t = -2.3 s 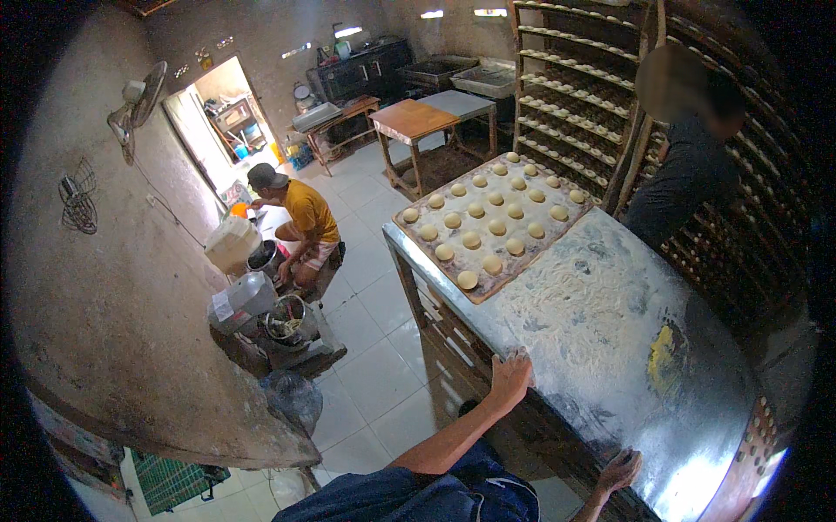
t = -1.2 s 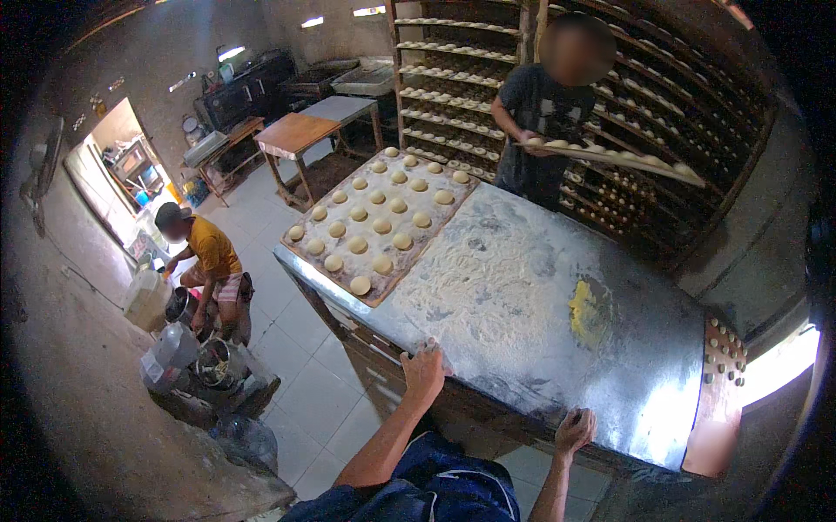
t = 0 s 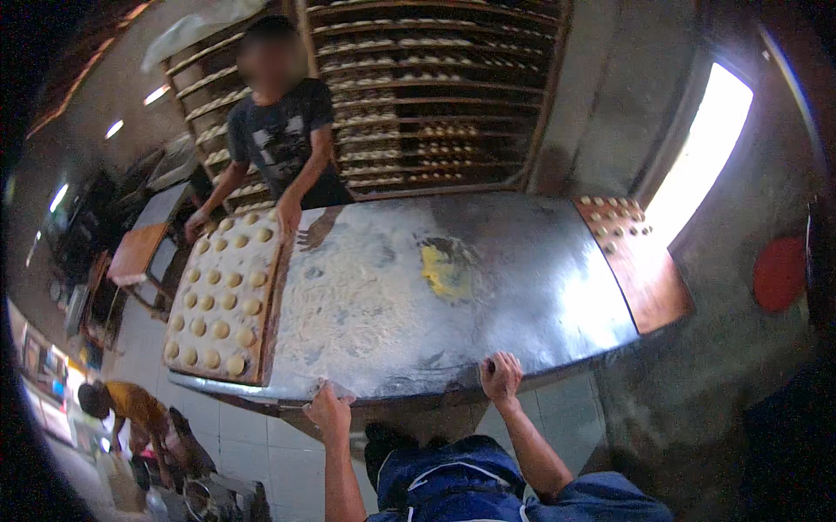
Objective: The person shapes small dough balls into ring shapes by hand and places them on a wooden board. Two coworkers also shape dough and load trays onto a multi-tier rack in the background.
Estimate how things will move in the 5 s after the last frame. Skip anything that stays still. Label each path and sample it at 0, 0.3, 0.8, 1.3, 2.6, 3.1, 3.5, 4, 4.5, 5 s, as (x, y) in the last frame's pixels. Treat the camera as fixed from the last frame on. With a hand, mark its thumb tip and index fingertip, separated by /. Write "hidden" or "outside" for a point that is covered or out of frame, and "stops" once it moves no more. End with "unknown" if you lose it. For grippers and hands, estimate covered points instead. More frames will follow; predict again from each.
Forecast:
left hand: (350, 398)/(329, 386) (350, 397)/(330, 386) (347, 394)/(326, 382) (351, 394)/(329, 381) (352, 393)/(336, 387) (345, 393)/(330, 384) (343, 392)/(329, 382) (345, 391)/(332, 385) (348, 387)/(333, 378) (280, 432)/(277, 426)
right hand: (487, 360)/(494, 363) (488, 361)/(495, 365) (486, 361)/(493, 364) (490, 361)/(496, 364) (494, 361)/(500, 364) (489, 360)/(496, 366) (489, 361)/(495, 365) (488, 361)/(496, 366) (491, 359)/(498, 362) (527, 299)/(530, 307)

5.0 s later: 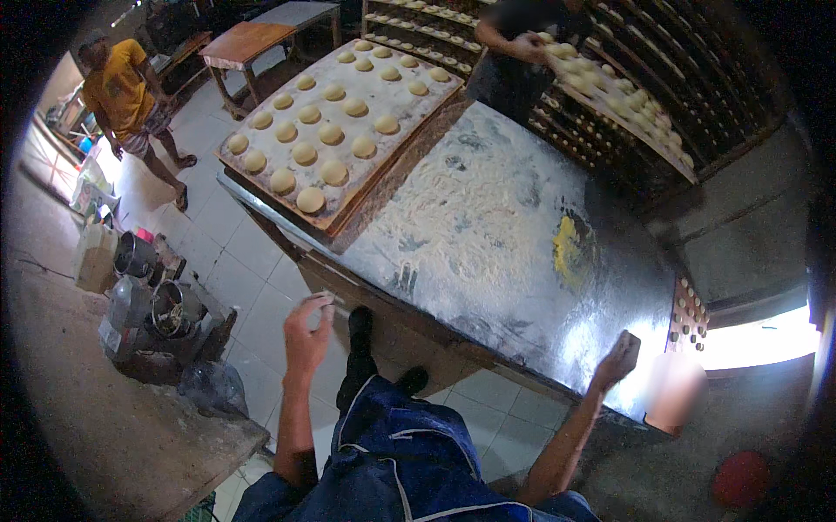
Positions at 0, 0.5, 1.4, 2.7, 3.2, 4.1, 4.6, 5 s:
dough ball shaped into a ring: hidden (433, 147) (302, 231) (504, 258) (512, 274) (500, 299) (487, 300) (446, 275)
pale dough ball: hidden (384, 138) (281, 179) (425, 210) stops
left hand: (331, 310)/(329, 300) (234, 209)/(234, 201) (282, 206)/(276, 189) (497, 255)/(495, 244) (503, 255)/(505, 255) (495, 275)/(491, 291) (482, 274)/(481, 288) (418, 248)/(427, 267)
right hand: (628, 334)/(623, 340) (534, 186)/(537, 166) (304, 245)/(304, 223) (501, 267)/(516, 246) (517, 263)/(506, 273) (506, 287)/(495, 280) (482, 310)/(484, 293) (465, 261)/(447, 279)

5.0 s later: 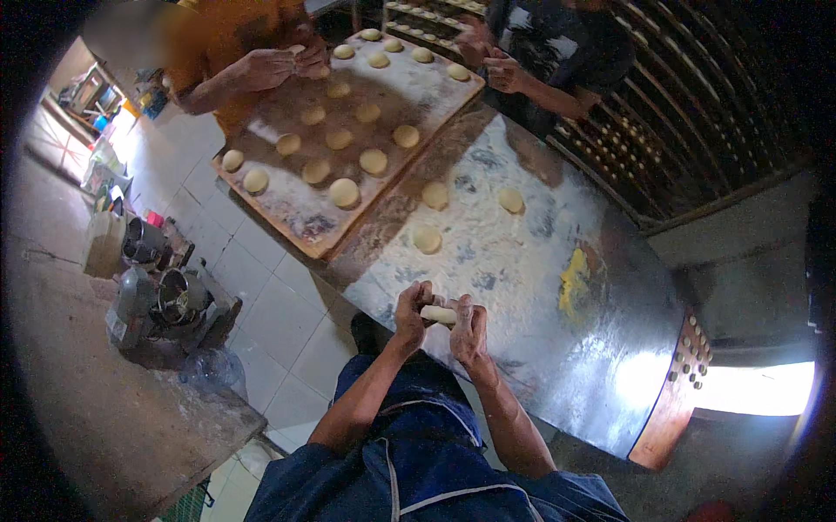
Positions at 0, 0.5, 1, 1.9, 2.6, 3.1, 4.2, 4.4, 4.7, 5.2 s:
dough ball shaped into a ring: (439, 315) (310, 257) (309, 228) (307, 242) (210, 260) (208, 248) (310, 227) stops
left hand: (413, 282)/(420, 302) (287, 240)/(302, 253) (311, 224)/(300, 214) (308, 259)/(297, 241) (217, 263)/(205, 257) (222, 253)/(209, 244) (316, 229)/(307, 212) (315, 224)/(307, 212) (303, 212)/(299, 198) (324, 185)/(320, 169)
right hand: (460, 302)/(442, 314) (320, 253)/(328, 259) (347, 201)/(354, 181) (333, 253)/(338, 225) (330, 274)/(333, 242) (315, 275)/(324, 236) (332, 290)/(343, 261) (325, 297)/(328, 274) (348, 256)/(353, 234) (335, 208)/(348, 189)

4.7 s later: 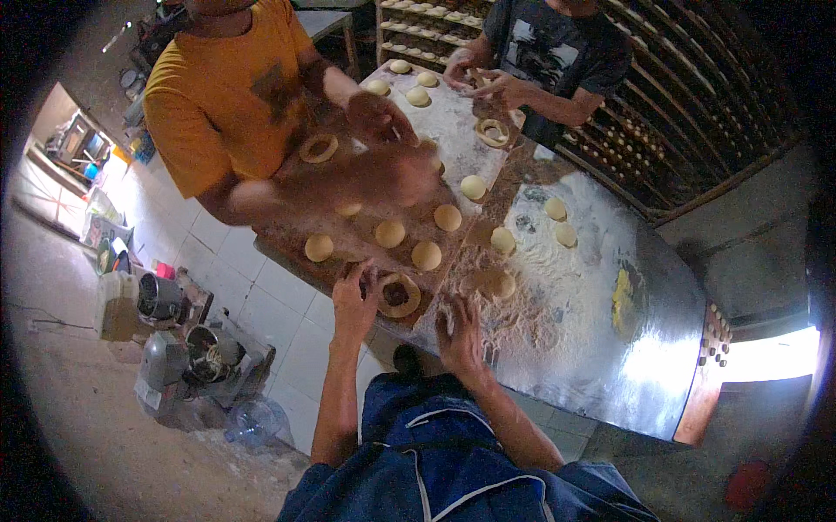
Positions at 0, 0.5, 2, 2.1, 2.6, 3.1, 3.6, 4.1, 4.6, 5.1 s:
dough ball shaped into a ring: (426, 256) (407, 261) (581, 339) (587, 341) (560, 353) (532, 352) (484, 361) (430, 366) (431, 344) (428, 259)
pale dough ball: (389, 234) (390, 237) (523, 301) stops
left hand: (381, 277)/(373, 262) (395, 243)/(386, 226) (589, 343)/(587, 328) (583, 333)/(579, 325) (560, 333)/(557, 344) (525, 331)/(521, 341) (469, 342)/(469, 350) (404, 348)/(416, 357) (405, 318)/(414, 322) (395, 218)/(385, 208)
right hand: (440, 318)/(444, 296) (413, 267)/(422, 246) (592, 335)/(586, 329) (597, 327)/(579, 333) (572, 347)/(560, 343) (545, 338)/(529, 359) (485, 358)/(484, 367) (427, 366)/(426, 372) (432, 338)/(427, 338) (454, 225)/(461, 208)

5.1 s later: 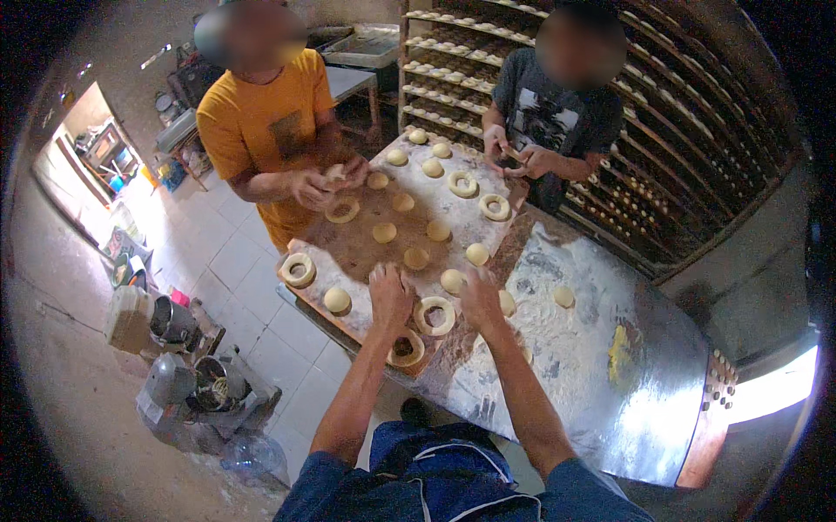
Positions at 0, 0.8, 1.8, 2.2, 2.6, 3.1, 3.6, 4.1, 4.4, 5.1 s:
pale dough ball: (453, 281) (538, 318) stops
pale dough ball: (415, 257) (500, 297) (501, 300) (501, 300) (501, 300) (501, 300) (501, 300) (501, 300) hidden hidden
pale dough ball: (438, 230) (438, 230) (522, 281) stops
pale dough ball: (477, 254) (477, 254) (572, 338) (567, 357) (589, 381) (593, 406) (574, 411) (531, 406) (501, 410) (386, 374)
left hand: (406, 278)/(398, 269) (503, 311)/(499, 297) (540, 301)/(539, 285) (563, 359)/(561, 352) (582, 381)/(582, 368) (587, 391)/(584, 387) (570, 394)/(564, 400) (527, 390)/(520, 396) (481, 385)/(489, 396) (358, 351)/(372, 362)
right hand: (459, 287)/(465, 272) (539, 317)/(550, 307) (561, 341)/(572, 337) (565, 363)/(582, 350) (580, 392)/(592, 365) (605, 391)/(590, 392) (571, 407)/(568, 396) (527, 409)/(526, 407) (505, 404)/(496, 408) (400, 372)/(395, 364)

